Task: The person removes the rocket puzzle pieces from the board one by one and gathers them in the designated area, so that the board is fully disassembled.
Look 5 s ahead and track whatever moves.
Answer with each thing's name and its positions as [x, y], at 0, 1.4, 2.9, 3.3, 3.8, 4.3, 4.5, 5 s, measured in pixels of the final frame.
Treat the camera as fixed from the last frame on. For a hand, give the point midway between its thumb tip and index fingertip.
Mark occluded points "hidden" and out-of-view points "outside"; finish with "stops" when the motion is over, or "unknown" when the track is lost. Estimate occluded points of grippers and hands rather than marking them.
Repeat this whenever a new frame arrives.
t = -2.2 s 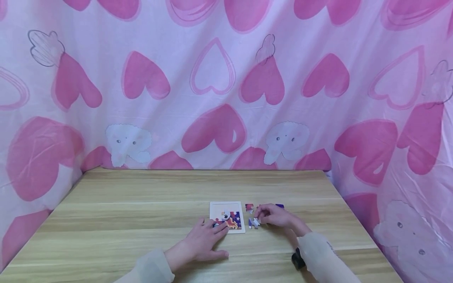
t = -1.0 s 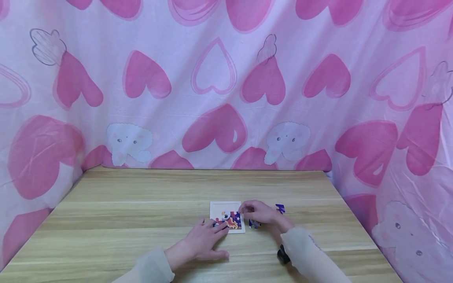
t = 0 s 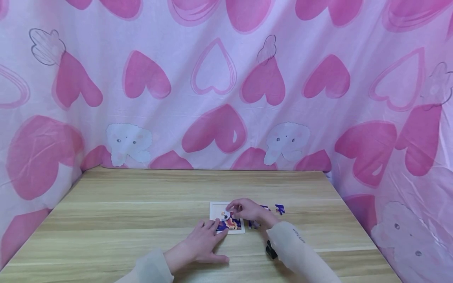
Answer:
white astronaut puzzle piece: [225, 215] [226, 214] [246, 214] [257, 216] [266, 220] [267, 223] stops
right hand: [229, 214] [229, 214] [249, 210] [261, 214] [269, 217] stops

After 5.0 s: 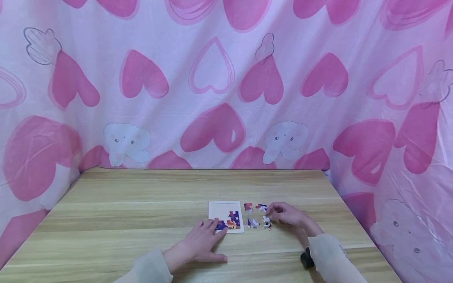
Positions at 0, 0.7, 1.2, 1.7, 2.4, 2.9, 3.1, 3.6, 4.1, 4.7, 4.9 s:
purple and red puzzle piece: [234, 215] [234, 215] [234, 215] [234, 215] [235, 214] [235, 215] [235, 214] [243, 214] [253, 215] [265, 216] [270, 215]
right hand: [270, 217] [251, 215] [240, 215] [239, 217] [239, 215] [239, 215] [240, 214] [247, 213] [258, 214] [272, 215] [276, 215]

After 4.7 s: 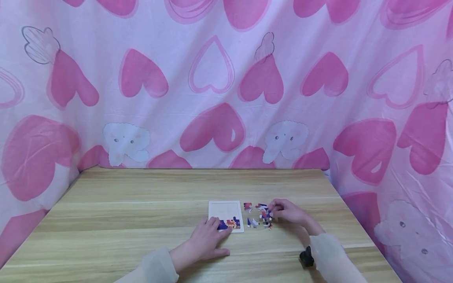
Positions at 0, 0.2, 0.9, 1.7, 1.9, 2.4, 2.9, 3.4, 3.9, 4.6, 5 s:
purple and red puzzle piece: [265, 215] [270, 215] [281, 214] [282, 220] stops
right hand: [272, 215] [276, 214] [288, 214] [290, 218] [289, 217] [279, 215] [270, 215] [268, 215] [266, 214] [246, 206] [233, 204]

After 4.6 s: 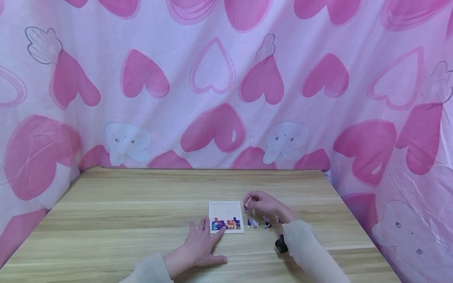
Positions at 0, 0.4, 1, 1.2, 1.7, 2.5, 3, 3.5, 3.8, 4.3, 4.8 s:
blue corner puzzle piece: [216, 225] [216, 225] [216, 225] [216, 225] [216, 225] [217, 224] [216, 224] [217, 224] [217, 223] [226, 218] [239, 218]
right hand: [246, 206] [234, 204] [222, 212] [220, 214] [216, 218] [216, 220] [217, 220] [217, 220] [218, 218] [227, 212] [241, 213]

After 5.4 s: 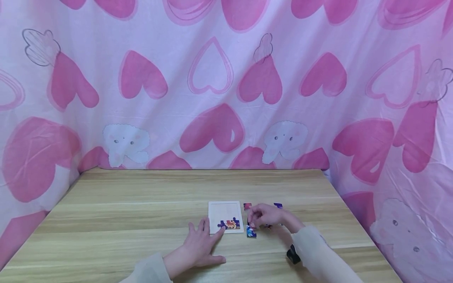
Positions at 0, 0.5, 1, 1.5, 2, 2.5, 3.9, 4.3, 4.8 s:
blue corner puzzle piece: [251, 232] [255, 239] stops
right hand: [251, 226] [255, 234] [255, 231] [244, 224] [235, 223] [232, 224] [230, 227] stops

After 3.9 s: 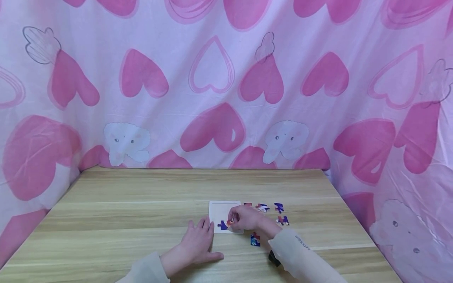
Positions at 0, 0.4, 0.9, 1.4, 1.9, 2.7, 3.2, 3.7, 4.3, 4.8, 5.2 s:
purple and orange puzzle piece: [224, 225] [224, 225] [225, 225] [224, 225] [225, 225] [232, 223] [243, 225] [256, 225] [267, 235] stops
right hand: [230, 227] [230, 227] [230, 227] [229, 227] [229, 227] [237, 223] [249, 224] [260, 225] [272, 233] stops

